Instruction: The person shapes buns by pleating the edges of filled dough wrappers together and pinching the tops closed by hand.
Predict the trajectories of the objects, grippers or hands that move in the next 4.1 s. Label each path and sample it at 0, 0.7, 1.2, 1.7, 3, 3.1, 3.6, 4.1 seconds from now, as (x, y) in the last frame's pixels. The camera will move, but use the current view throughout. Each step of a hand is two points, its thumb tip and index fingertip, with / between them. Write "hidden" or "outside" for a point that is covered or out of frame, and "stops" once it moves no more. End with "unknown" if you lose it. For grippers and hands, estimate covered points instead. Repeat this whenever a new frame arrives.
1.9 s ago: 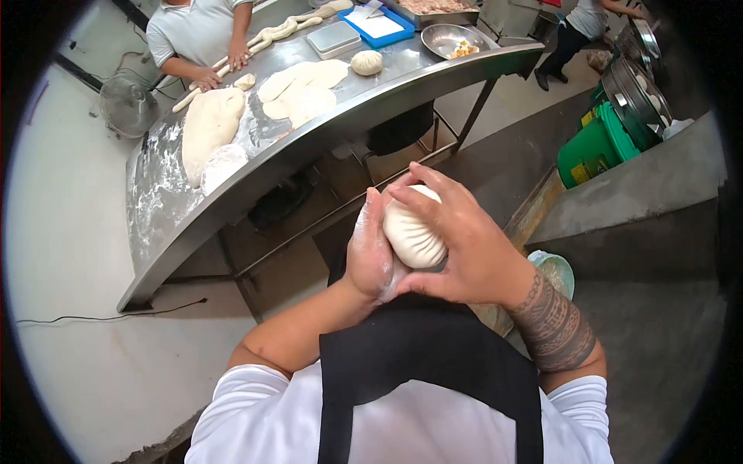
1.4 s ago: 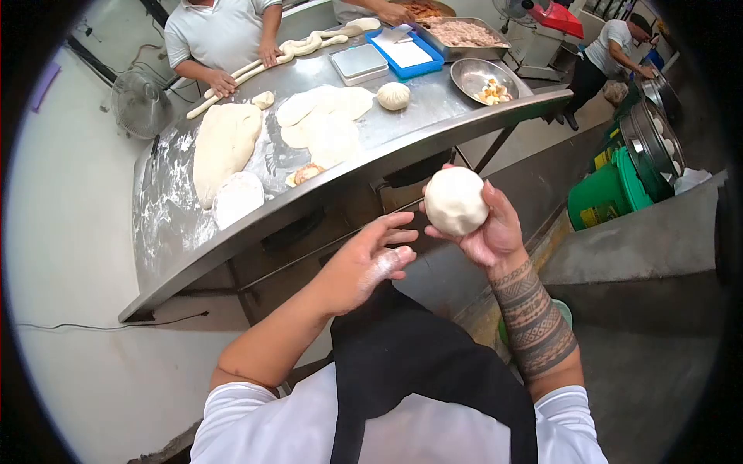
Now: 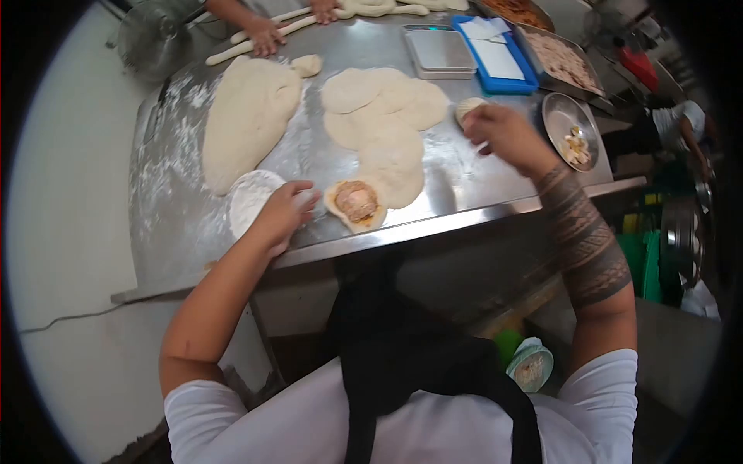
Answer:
dough wrapper with meat filling: (355, 203) (358, 204) (361, 201) (361, 180) (302, 385) (277, 404) (230, 406) (228, 417)
boiled egg piece: hidden (360, 200) (366, 202) (382, 181) (310, 385) (287, 406) (236, 403) (234, 419)
left hand: (315, 191)/(313, 188) (332, 199)/(333, 205) (329, 186)/(340, 187) (263, 146)/(336, 131) (271, 371)/(298, 366) (237, 381)/(268, 383) (203, 382)/(230, 383) (199, 396)/(230, 397)
right hand: (470, 123)/(465, 123) (389, 195)/(394, 195) (385, 199)/(386, 197) (467, 95)/(444, 101) (378, 406)/(377, 399) (346, 409)/(346, 402) (255, 422)/(260, 413) (256, 431)/(265, 430)

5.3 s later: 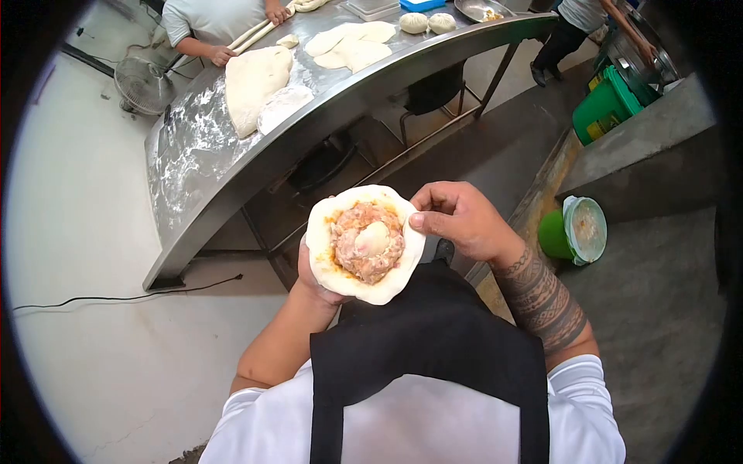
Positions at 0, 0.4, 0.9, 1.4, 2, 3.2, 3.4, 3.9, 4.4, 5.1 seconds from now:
dough wrapper with meat filling: (366, 244) (372, 245) (363, 250) (350, 257) (344, 263) (341, 263) (340, 263) (330, 264) (317, 266) (325, 268)
boiled egg piece: (373, 239) (371, 240) (369, 242) (358, 251) (353, 259) (350, 261) (349, 258) (341, 258) (328, 258) (336, 263)
right hand: (413, 211)/(416, 223) (419, 212)/(424, 227) (404, 223)/(412, 235) (390, 229)/(398, 240) (384, 233)/(388, 242) (376, 241)/(383, 248) (377, 240)/(386, 249) (362, 243)/(372, 253) (349, 237)/(362, 249) (355, 248)/(368, 259)

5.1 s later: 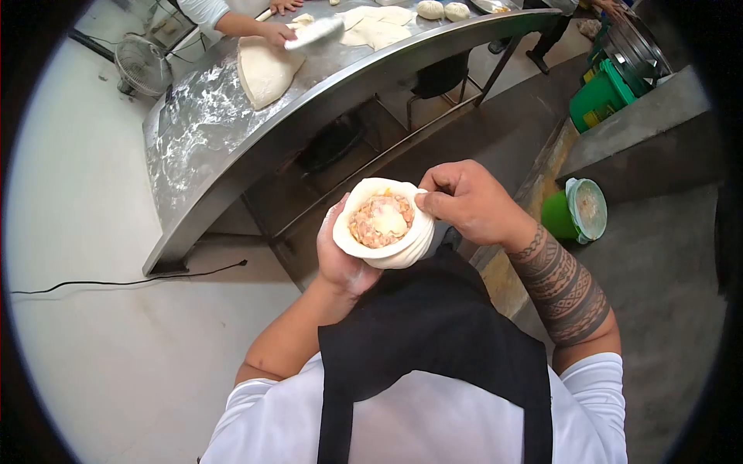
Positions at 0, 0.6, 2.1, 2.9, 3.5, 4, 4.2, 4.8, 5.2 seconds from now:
dough wrapper with meat filling: (383, 223) (470, 213) (446, 231) (412, 225) (442, 221) (469, 216) (478, 216) (471, 197) (454, 219)
boiled egg piece: (390, 219) (468, 208) (448, 217) (420, 215) (445, 212) (470, 207) hidden hidden hidden
left hand: (341, 199)/(377, 186) (426, 181)/(466, 177) (411, 180)/(459, 195) (370, 174)/(427, 193) (407, 159)/(459, 194) (436, 156)/(480, 185) (445, 151)/(491, 180) (417, 142)/(478, 159) (401, 160)/(462, 174)
right hand: (421, 198)/(430, 211) (510, 197)/(514, 211) (486, 215)/(488, 224) (450, 222)/(460, 228) (480, 212)/(484, 212) (507, 202)/(511, 208) (508, 208)/(512, 215) (506, 196)/(510, 208) (499, 214)/(505, 216)

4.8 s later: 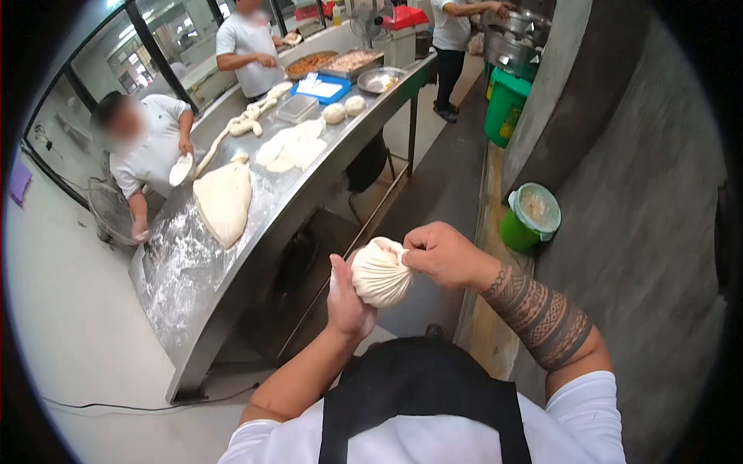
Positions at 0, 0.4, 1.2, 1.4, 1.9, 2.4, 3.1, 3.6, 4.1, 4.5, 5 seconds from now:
dough wrapper with meat filling: (382, 273) (376, 292) (388, 319) (393, 322) (395, 303) (401, 302) (370, 312) (344, 322) (327, 322) stops
left hand: (331, 253)/(381, 243) (327, 268)/(376, 257) (383, 302)/(393, 293) (389, 303)/(399, 294) (347, 277)/(395, 268) (355, 274)/(403, 268) (324, 285)/(372, 279) (305, 293)/(350, 288) (277, 301)/(327, 287) (283, 295)/(327, 289) (289, 291)/(342, 292)
right hand: (405, 260)/(415, 266) (399, 276)/(410, 274) (395, 309)/(406, 303) (400, 311)/(413, 304) (419, 290)/(430, 291) (427, 289)/(440, 287) (393, 300)/(404, 302) (363, 307)/(375, 306) (347, 313)/(358, 314) (348, 317)/(357, 317) (347, 318)/(349, 307)

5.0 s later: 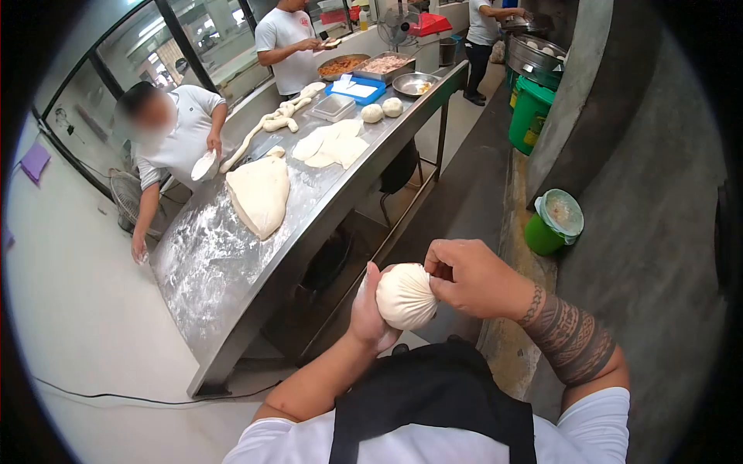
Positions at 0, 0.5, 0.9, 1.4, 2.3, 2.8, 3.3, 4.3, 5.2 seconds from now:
dough wrapper with meat filling: (406, 296) (451, 278) (488, 266) (508, 268) (497, 251) (471, 278) (430, 299) (436, 267) (493, 251)
left hand: (365, 262)/(418, 265) (390, 237)/(457, 237) (429, 225)/(498, 228) (459, 224)/(516, 236) (437, 235)/(485, 212) (431, 248)/(478, 240) (390, 269)/(442, 269) (394, 238)/(444, 236) (452, 229)/(492, 219)
right hand: (435, 282)/(437, 271) (490, 261)/(491, 254) (528, 260)/(527, 246) (543, 273)/(546, 258) (526, 240)/(527, 229) (480, 268)/(465, 254) (542, 233)/(485, 241) (509, 266)/(508, 276) (547, 241)/(544, 229)

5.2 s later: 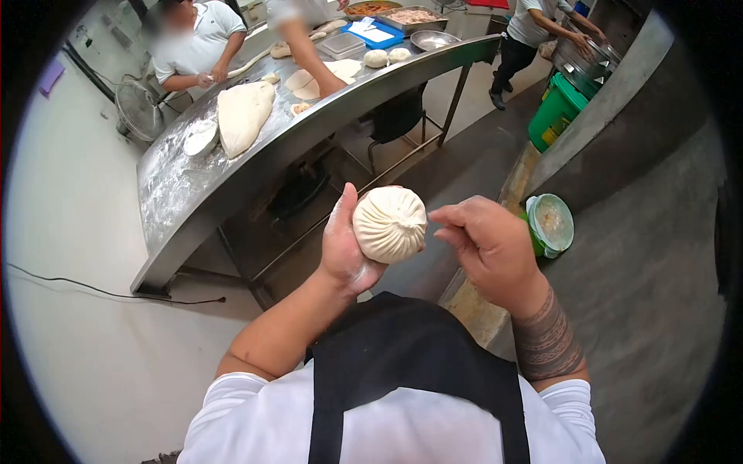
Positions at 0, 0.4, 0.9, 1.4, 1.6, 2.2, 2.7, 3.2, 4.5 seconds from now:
dough wrapper with meat filling: (389, 224) (388, 243) (371, 238) (352, 241) (340, 242) (313, 223) (344, 226) (366, 225) (430, 226)
left hand: (344, 184)/(402, 187) (351, 203)/(403, 209) (329, 208)/(376, 200) (316, 212)/(359, 208) (313, 210)/(358, 211) (286, 184)/(343, 188) (309, 189)/(362, 192) (327, 194)/(376, 195) (384, 191)/(436, 195)
right hand: (444, 235)/(440, 217) (413, 258)/(410, 245) (389, 250)/(396, 240) (371, 252)/(375, 244) (342, 246)/(349, 232) (327, 245)/(323, 218) (364, 233)/(372, 219) (387, 236)/(388, 224) (461, 232)/(465, 201)

